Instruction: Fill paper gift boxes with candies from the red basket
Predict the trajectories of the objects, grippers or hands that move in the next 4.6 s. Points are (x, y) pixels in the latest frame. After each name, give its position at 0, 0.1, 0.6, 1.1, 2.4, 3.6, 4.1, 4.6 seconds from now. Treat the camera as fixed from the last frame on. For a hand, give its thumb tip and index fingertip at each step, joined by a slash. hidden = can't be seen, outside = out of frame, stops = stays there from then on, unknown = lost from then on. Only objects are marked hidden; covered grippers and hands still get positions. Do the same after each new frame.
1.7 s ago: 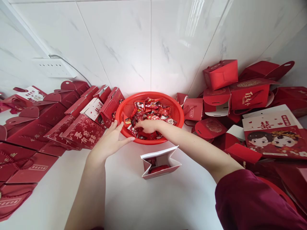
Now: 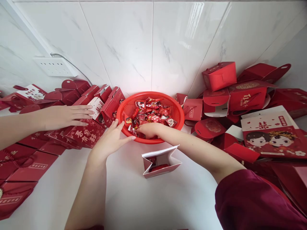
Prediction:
plain red paper gift box: (161, 162) (161, 162) (161, 162) (161, 162) (160, 159) (167, 174) (167, 171) (166, 168)
red candy packet with yellow lettering: hidden hidden hidden (138, 130) (175, 124) hidden (164, 174) (164, 174)
left hand: (135, 137)/(124, 120) (135, 136)/(124, 120) (135, 137)/(124, 120) (134, 136)/(124, 120) (154, 145)/(147, 153) (161, 181)/(169, 164) (163, 181)/(170, 164) (159, 181)/(167, 148)
right hand: (147, 138)/(142, 137) (147, 137)/(141, 136) (141, 126)/(135, 126) (144, 124)/(141, 126) (182, 123)/(179, 121) unknown

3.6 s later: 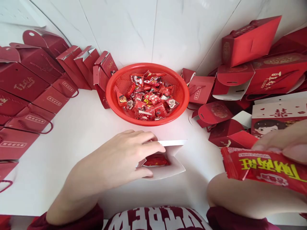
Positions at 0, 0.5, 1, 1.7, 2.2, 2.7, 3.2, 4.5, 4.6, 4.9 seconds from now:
plain red paper gift box: (161, 160) (161, 159) (159, 155) (161, 159) (160, 160) (132, 164) (109, 153) (68, 66) (66, 61) (65, 62)
left hand: (154, 170)/(165, 151) (156, 170)/(166, 152) (151, 172)/(164, 134) unknown

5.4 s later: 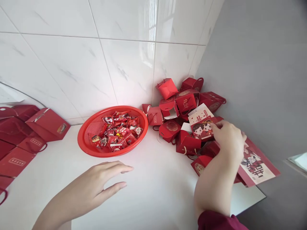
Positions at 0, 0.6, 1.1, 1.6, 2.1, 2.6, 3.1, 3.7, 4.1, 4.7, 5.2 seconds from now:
red and white gift box with cartoon couple: (203, 123) (158, 132) (136, 165) (130, 170) (134, 178) (133, 178) (132, 174) (129, 174) (131, 174) (134, 175) (136, 175)
left hand: (123, 184)/(132, 171) (114, 155)/(119, 148) (117, 158)/(120, 167) (118, 162)/(115, 174) (126, 165)/(123, 175) (124, 166)/(126, 166) (107, 173)/(125, 160) (109, 171)/(122, 162) (112, 171)/(123, 164) (115, 175)/(124, 167) (117, 176)/(123, 169)
right hand: (214, 124)/(214, 127) (178, 135)/(180, 136) (143, 154)/(139, 154) (135, 159)/(128, 159) (135, 163)/(140, 168) (133, 171)/(131, 171) (145, 161)/(133, 159) (132, 161)/(132, 160) (131, 136)/(131, 138) (114, 133)/(113, 134) (102, 140)/(105, 137)

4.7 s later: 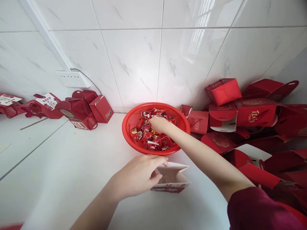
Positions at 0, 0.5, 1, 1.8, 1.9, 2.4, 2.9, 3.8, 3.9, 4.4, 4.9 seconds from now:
red and white gift box with cartoon couple: (170, 178) (172, 179) (172, 180) (170, 175) (172, 181) (173, 183) (173, 184) (164, 179) (165, 177) (164, 180) (167, 179)
bunch of red wrapped candies: hidden hidden hidden hidden hidden hidden hidden (140, 131) (144, 128) (150, 147) (161, 181)
left hand: (160, 175)/(169, 170) (162, 177)/(168, 172) (163, 187)/(170, 173) (165, 173)/(170, 164) (168, 182)/(172, 171) (167, 189)/(174, 175) (167, 190)/(172, 176) (152, 182)/(165, 169) (153, 184)/(163, 169) (159, 178)/(161, 172) (161, 184)/(167, 173)
right hand: (152, 126)/(151, 126) (140, 130)/(142, 128) (138, 126)/(141, 128) (171, 126)/(174, 130) (175, 124)/(178, 127) (149, 135)/(144, 135) (138, 135)/(141, 131) (139, 137)/(142, 133) (143, 131)/(144, 129) (172, 185)/(173, 189) (152, 131)/(151, 134)

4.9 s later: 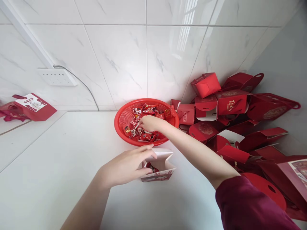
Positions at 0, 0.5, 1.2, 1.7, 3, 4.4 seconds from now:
red and white wrapped candy: hidden (135, 130) (159, 162) (159, 163) hidden hidden
left hand: (151, 169)/(157, 160) (154, 167)/(159, 159) (155, 167)/(161, 162) (137, 130)/(136, 131) unknown
right hand: (143, 126)/(143, 128) (136, 132)/(139, 132) (168, 161)/(162, 162) (178, 159)/(170, 154) (200, 138)/(195, 134) (194, 140)/(189, 135)

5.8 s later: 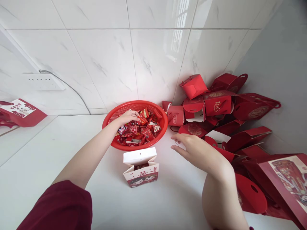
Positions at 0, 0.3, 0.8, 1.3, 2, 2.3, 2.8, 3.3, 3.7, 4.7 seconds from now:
red and white gift box with cartoon couple: (141, 168) (141, 168) (141, 168) (143, 173) (147, 178) (146, 182) (144, 189) (80, 160) (77, 135) (86, 113)
orange-red wrapped candy: (142, 119) (141, 118) (141, 167) hidden hidden hidden hidden hidden hidden hidden
left hand: (141, 120)/(140, 118) (141, 115)/(138, 113) (139, 161)/(146, 145) (135, 176)/(135, 156) (132, 196)/(139, 167) (133, 177)/(139, 173) (137, 184)/(137, 185) (61, 159)/(63, 158) (65, 130)/(64, 130) (83, 109)/(72, 100)
right hand: (175, 144)/(172, 139) (175, 145)/(172, 138) (170, 150)/(168, 143) (155, 177)/(148, 174) (157, 191)/(152, 167) (159, 182)/(149, 177) (158, 186)/(145, 187) (152, 189)/(141, 181) (151, 187)/(140, 180) (152, 181)/(142, 175)

